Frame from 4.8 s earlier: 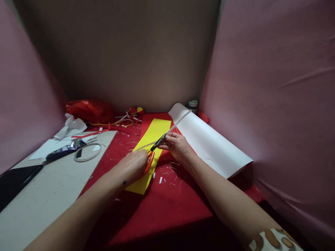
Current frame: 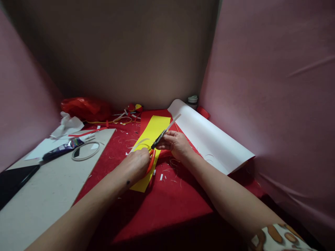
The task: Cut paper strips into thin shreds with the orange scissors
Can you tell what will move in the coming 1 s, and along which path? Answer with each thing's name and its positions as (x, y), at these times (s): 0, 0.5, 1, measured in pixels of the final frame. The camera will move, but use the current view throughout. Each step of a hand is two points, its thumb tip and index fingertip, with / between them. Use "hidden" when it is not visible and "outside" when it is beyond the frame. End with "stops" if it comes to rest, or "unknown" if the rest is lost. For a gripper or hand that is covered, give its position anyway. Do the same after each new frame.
right hand: (163, 136)/(164, 136) (167, 131)/(168, 131) (164, 135)/(163, 136)

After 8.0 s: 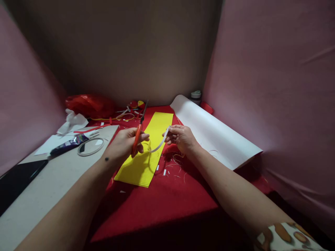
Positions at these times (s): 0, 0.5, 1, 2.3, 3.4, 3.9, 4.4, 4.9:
orange-handled scissors: (140, 125) (146, 130) (142, 130) (136, 128) (134, 126) (126, 120) (117, 127) (142, 134)
long thin white paper strip: (157, 149) (157, 137) (158, 134) (161, 131) (160, 132) (156, 126) (173, 119) (151, 144)
left hand: (150, 135)/(147, 139) (153, 142)/(151, 145) (150, 142)/(149, 143) (142, 141)/(141, 142) (141, 139)/(138, 137) (131, 131)/(130, 130) (131, 125)/(133, 131) (152, 143)/(148, 145)
right hand: (169, 130)/(168, 131) (179, 121)/(179, 122) (171, 126)/(168, 127) (172, 127)/(172, 126) (168, 131)/(168, 137) (170, 122)/(169, 126) (168, 91)/(167, 90) (163, 127)/(162, 127)

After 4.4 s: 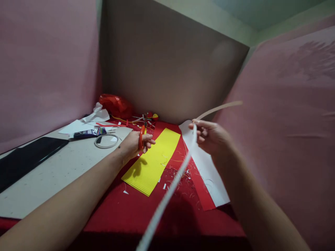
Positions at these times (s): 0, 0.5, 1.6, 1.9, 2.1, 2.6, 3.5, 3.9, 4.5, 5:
orange-handled scissors: (143, 134) (159, 146) (152, 136) (162, 143) (160, 149) (160, 156) stops
long thin white paper strip: (193, 144) (161, 157) (161, 160) (165, 154) (167, 153) (170, 150) stops
left hand: (154, 136)/(153, 141) (165, 156)/(160, 157) (160, 146)/(160, 147) (166, 154)/(165, 155) (160, 156)/(153, 160) (160, 161)/(150, 164) (153, 161)/(149, 162) (156, 160)/(150, 162) (153, 163)/(150, 163) (158, 160)/(150, 162)
right hand: (194, 124)/(195, 124) (176, 145)/(175, 145) (177, 149)/(177, 149) stops

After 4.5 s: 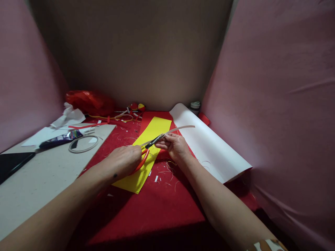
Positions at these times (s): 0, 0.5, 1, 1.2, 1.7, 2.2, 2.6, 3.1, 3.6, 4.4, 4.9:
long thin white paper strip: (157, 139) (157, 138) (156, 139) (156, 139) (155, 139) (154, 140) (152, 142) (151, 142) (150, 142) (147, 142) (146, 142)
left hand: (138, 157)/(137, 158) (143, 153)/(137, 156) (142, 155)/(138, 157) (142, 154)/(137, 156) (138, 157)/(140, 155) (142, 154)/(140, 156) (141, 155)/(138, 158) (141, 153)/(137, 157) (140, 154)/(139, 156) (143, 152)/(138, 156) (145, 152)/(140, 154)

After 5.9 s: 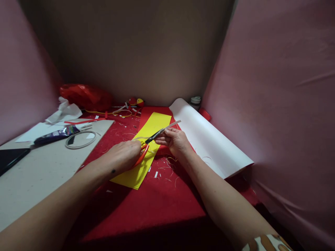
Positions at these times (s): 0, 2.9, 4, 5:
long thin white paper strip: (142, 137) (127, 140) stops

